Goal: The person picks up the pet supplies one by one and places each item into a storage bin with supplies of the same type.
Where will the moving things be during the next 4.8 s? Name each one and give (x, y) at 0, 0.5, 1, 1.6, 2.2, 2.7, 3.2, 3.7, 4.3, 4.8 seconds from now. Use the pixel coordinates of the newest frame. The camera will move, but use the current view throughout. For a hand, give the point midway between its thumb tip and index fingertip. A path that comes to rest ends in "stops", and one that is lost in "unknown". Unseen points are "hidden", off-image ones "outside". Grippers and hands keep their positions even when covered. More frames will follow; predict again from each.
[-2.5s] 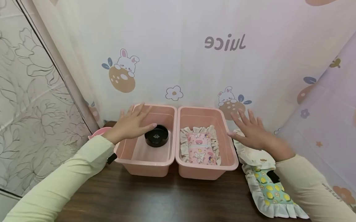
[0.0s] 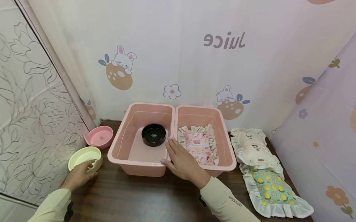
pale yellow pet bowl: (85, 160) (85, 160) (85, 160) (82, 163) (80, 153) (96, 137) (125, 130) (141, 139) (148, 147) (151, 151)
left hand: (100, 168) (98, 167) (95, 169) (91, 170) (87, 162) (101, 150) (132, 143) (148, 150) (153, 156) (155, 160)

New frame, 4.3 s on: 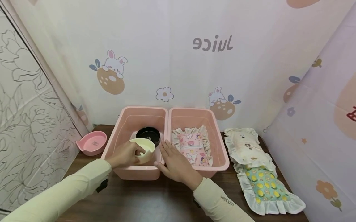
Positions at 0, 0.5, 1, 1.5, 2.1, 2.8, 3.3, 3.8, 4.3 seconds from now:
pale yellow pet bowl: (141, 150) (144, 154) (145, 156) stops
left hand: (146, 159) (149, 163) (148, 165) (147, 166) (148, 165) (147, 163) (141, 167) stops

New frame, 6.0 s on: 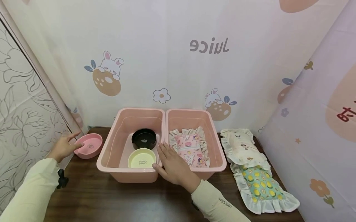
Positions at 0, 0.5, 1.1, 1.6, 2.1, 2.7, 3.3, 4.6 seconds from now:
pink pet bowl: (88, 146) (88, 146) (87, 151) (87, 151) (86, 151) (87, 150) (86, 148) (114, 128)
left hand: (85, 138) (84, 154) (91, 161) (90, 164) (89, 164) (89, 161) (85, 158) (113, 141)

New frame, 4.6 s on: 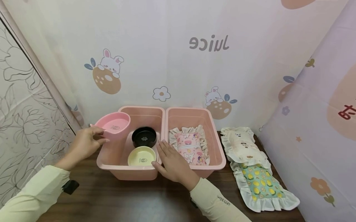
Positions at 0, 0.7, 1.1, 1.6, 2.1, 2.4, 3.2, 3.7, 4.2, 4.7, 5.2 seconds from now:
pink pet bowl: (113, 126) (140, 144) (140, 150) (142, 152) (143, 155) (143, 156) (143, 156) (142, 156) (142, 156) (139, 155) (139, 155)
left hand: (112, 139) (138, 154) (138, 161) (138, 160) (138, 163) (138, 164) (143, 159) (143, 159) (143, 157) (152, 146) (172, 145)

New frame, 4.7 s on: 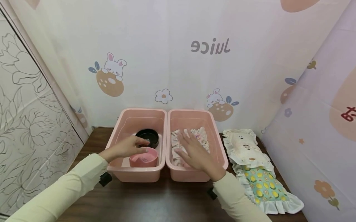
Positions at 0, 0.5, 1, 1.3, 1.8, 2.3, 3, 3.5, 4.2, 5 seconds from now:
cream ruffled pet pillow: (246, 150) (246, 150) (246, 150) (246, 150) (246, 150) (246, 150) (245, 147) (243, 146) (239, 141) (240, 123)
left hand: (154, 148) (174, 146) unknown
right hand: (182, 141) (223, 136) (249, 139) (254, 140) (254, 138) (253, 140) (251, 148) (250, 150) (255, 144) (262, 125)

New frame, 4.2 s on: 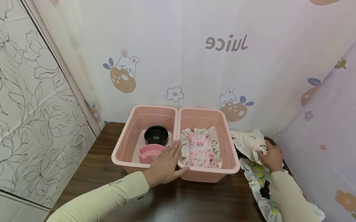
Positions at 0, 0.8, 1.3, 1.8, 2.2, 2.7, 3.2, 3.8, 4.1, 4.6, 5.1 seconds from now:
cream ruffled pet pillow: (253, 145) (257, 126) (237, 121) (210, 129) (206, 134) (204, 136) (203, 141) stops
right hand: (269, 147) (279, 128) (261, 124) (231, 133) (219, 135) (215, 137) (210, 142) (205, 149) (204, 152) stops

